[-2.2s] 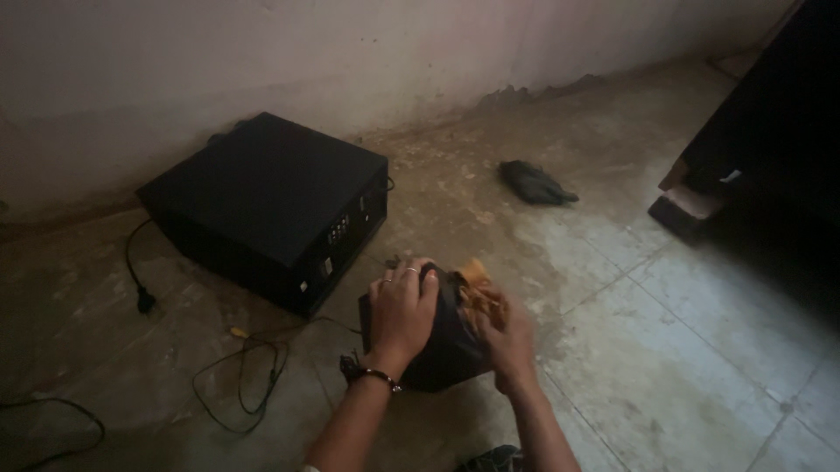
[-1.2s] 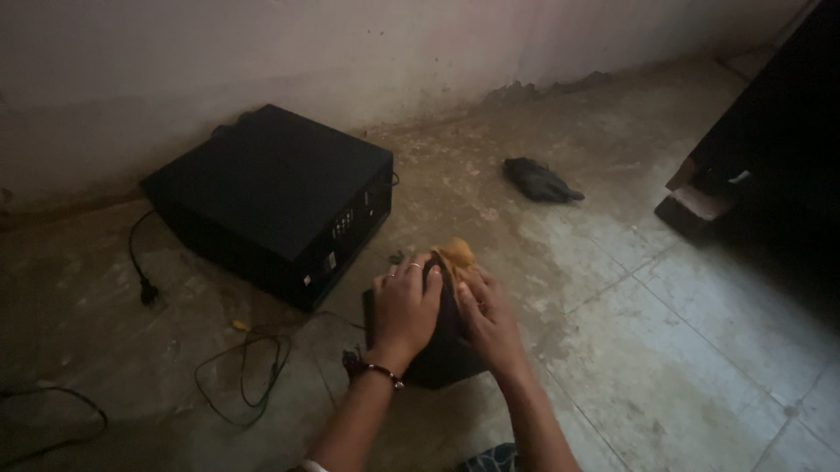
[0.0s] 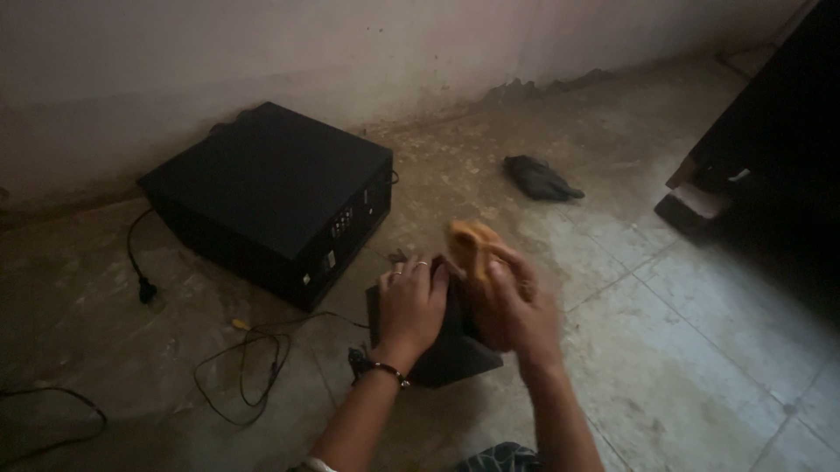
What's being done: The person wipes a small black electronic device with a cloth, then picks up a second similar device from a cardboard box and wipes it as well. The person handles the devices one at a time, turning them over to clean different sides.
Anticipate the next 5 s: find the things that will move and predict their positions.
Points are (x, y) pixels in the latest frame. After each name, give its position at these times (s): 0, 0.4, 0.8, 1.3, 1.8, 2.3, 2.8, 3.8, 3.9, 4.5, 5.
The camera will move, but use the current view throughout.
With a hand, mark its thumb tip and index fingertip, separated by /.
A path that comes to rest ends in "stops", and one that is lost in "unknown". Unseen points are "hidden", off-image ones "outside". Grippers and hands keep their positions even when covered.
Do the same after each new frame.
small black speaker: (444, 333) (440, 338) (452, 324) (457, 323) (452, 326) (462, 321) (464, 316) (464, 330) (465, 329) (464, 319) (459, 329)
orange cloth: (474, 252) (455, 268) (483, 265) (491, 261) (483, 263) (441, 284) (493, 338) (443, 272) (442, 275) (510, 336) (464, 279)
left hand: (442, 267)/(435, 262) (427, 277)/(428, 257) (429, 273)/(428, 267) (419, 280)/(425, 261) (421, 279)/(431, 265) (423, 273)/(438, 256) (409, 255)/(426, 250) (427, 279)/(432, 263) (418, 282)/(428, 271) (430, 277)/(431, 276) (440, 286)/(426, 267)
right hand: (492, 273)/(490, 253) (450, 295)/(460, 255) (495, 287)/(489, 261) (507, 299)/(500, 266) (477, 300)/(480, 277) (437, 327)/(439, 308) (518, 374)/(511, 354) (453, 324)/(442, 285) (451, 327)/(439, 290) (519, 350)/(511, 342) (452, 320)/(458, 269)

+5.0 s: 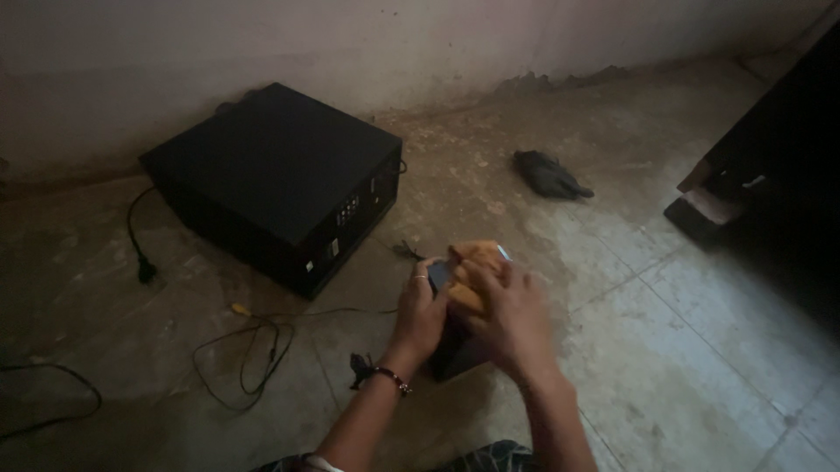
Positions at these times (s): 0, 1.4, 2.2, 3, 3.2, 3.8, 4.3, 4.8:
orange cloth: (474, 273) (457, 269) (455, 278) (503, 269) (476, 270) (486, 269) (478, 271) (513, 271)
left hand: (448, 279)/(435, 259) (433, 276)/(437, 264) (432, 276)/(436, 265) (435, 268)/(436, 260) (430, 271)/(436, 264) (432, 272)/(437, 268) (431, 269)/(431, 287) (433, 268)/(443, 268)
right hand: (460, 314)/(468, 262) (458, 304)/(454, 271) (453, 310)/(459, 274) (501, 297)/(511, 271) (476, 304)/(479, 270) (485, 300)/(492, 270) (470, 301)/(482, 269) (496, 299)/(516, 280)

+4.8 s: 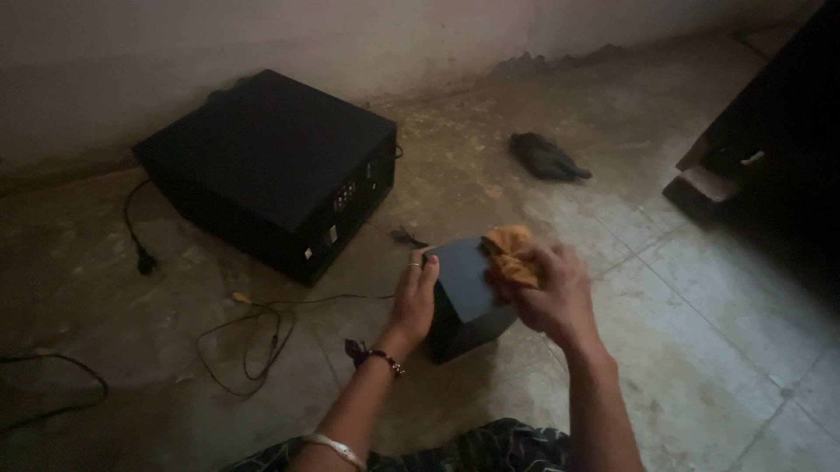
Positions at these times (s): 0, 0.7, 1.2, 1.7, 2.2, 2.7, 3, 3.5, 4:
orange cloth: (512, 257) (444, 263) (508, 254) (443, 262) (510, 255) (447, 262) (459, 262) (493, 255) (452, 259)
right hand: (495, 285)/(515, 266) (447, 292)/(448, 258) (493, 283)/(513, 262) (448, 294)/(451, 263) (490, 278)/(512, 263) (447, 292)/(453, 257) (459, 289)/(468, 257) (493, 285)/(500, 255) (451, 291)/(458, 261)

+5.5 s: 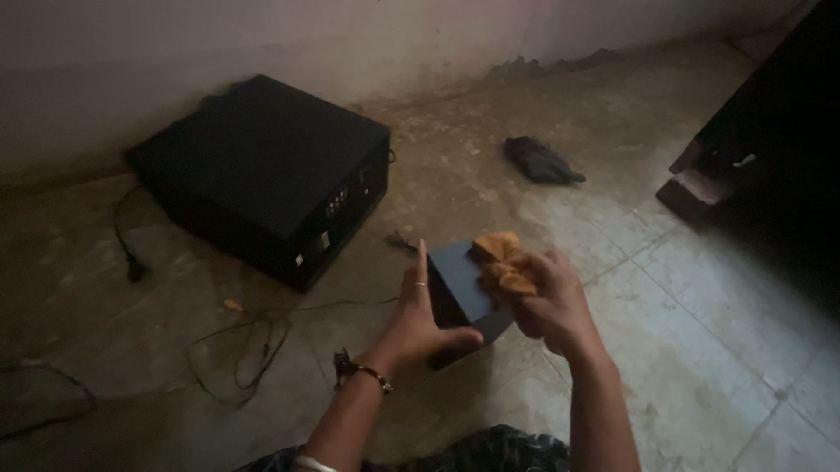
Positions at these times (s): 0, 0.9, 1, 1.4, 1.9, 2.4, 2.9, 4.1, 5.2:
small black speaker: (466, 299) (422, 241) (419, 233) (418, 206) (438, 206) (459, 226) (475, 289) (431, 245) (420, 203)
orange cloth: (503, 264) (463, 196) (463, 204) (468, 294) (459, 295) (448, 310) stops
thin black cable with yellow plug: (241, 347) (241, 347) (241, 347) (241, 347) (241, 347) (295, 326) (556, 251) (496, 198) (416, 291)
left hand: (475, 345)/(414, 248) (428, 246)/(348, 236) (407, 237)/(341, 238) (351, 210)/(368, 213) (357, 210)/(379, 224) (368, 203)/(396, 227) (416, 225)/(397, 219) (403, 218)/(378, 213) (332, 206)/(369, 236)
right hand: (505, 289)/(509, 268) (473, 283)/(471, 233) (485, 291)/(484, 240) (486, 294)/(509, 263) (427, 299)/(425, 275) (488, 289)/(483, 280) (554, 263)/(553, 257) (525, 243)/(501, 224) (417, 335)/(409, 341)

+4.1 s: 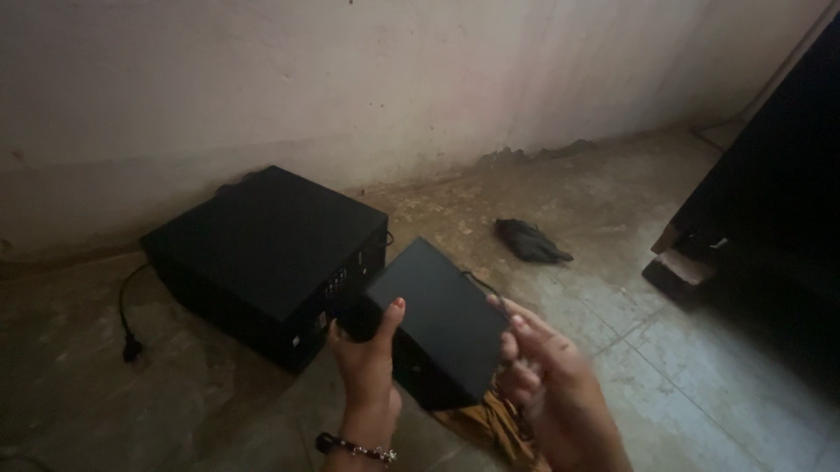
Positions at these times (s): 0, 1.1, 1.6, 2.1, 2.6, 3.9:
small black speaker: (428, 324) (417, 282) (422, 275) (383, 267) (389, 270) (413, 334)
thin black cable with yellow plug: (493, 296) (411, 380) (420, 379) (449, 379) (460, 383) (511, 324)
left hand: (402, 300)/(376, 290) (333, 288)/(366, 312) (328, 291)/(375, 313) (296, 281)/(339, 295) (301, 281)/(333, 303) (358, 321)/(378, 345)
right hand: (519, 325)/(496, 305) (415, 420)/(407, 426) (452, 399)/(439, 376) (494, 386)/(485, 371) (498, 371)/(484, 365) (570, 323)/(551, 315)

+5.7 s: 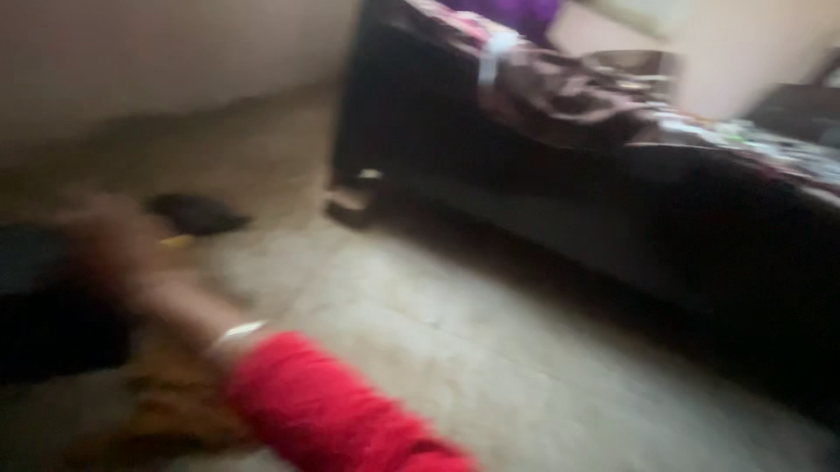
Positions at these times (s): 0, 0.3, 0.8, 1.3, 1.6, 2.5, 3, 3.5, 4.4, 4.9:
small black speaker: (55, 302) (52, 286) (46, 348) outside outside outside (25, 330) outside outside outside
thin black cable with yellow plug: (175, 245) (140, 249) (178, 264) (330, 220) (446, 245) (125, 294) outside (3, 330) (115, 301) (21, 426)
left hand: outside/(4, 253) outside outside outside outside outside outside outside outside outside
right hand: (125, 216)/(123, 212) (128, 233)/(143, 212) (197, 234)/(208, 214) (376, 191)/(377, 166) (525, 219)/(487, 207) (172, 193)/(108, 232) (52, 280)/(28, 282) (44, 303)/(63, 295) (123, 240)/(106, 234) (249, 208)/(237, 195)

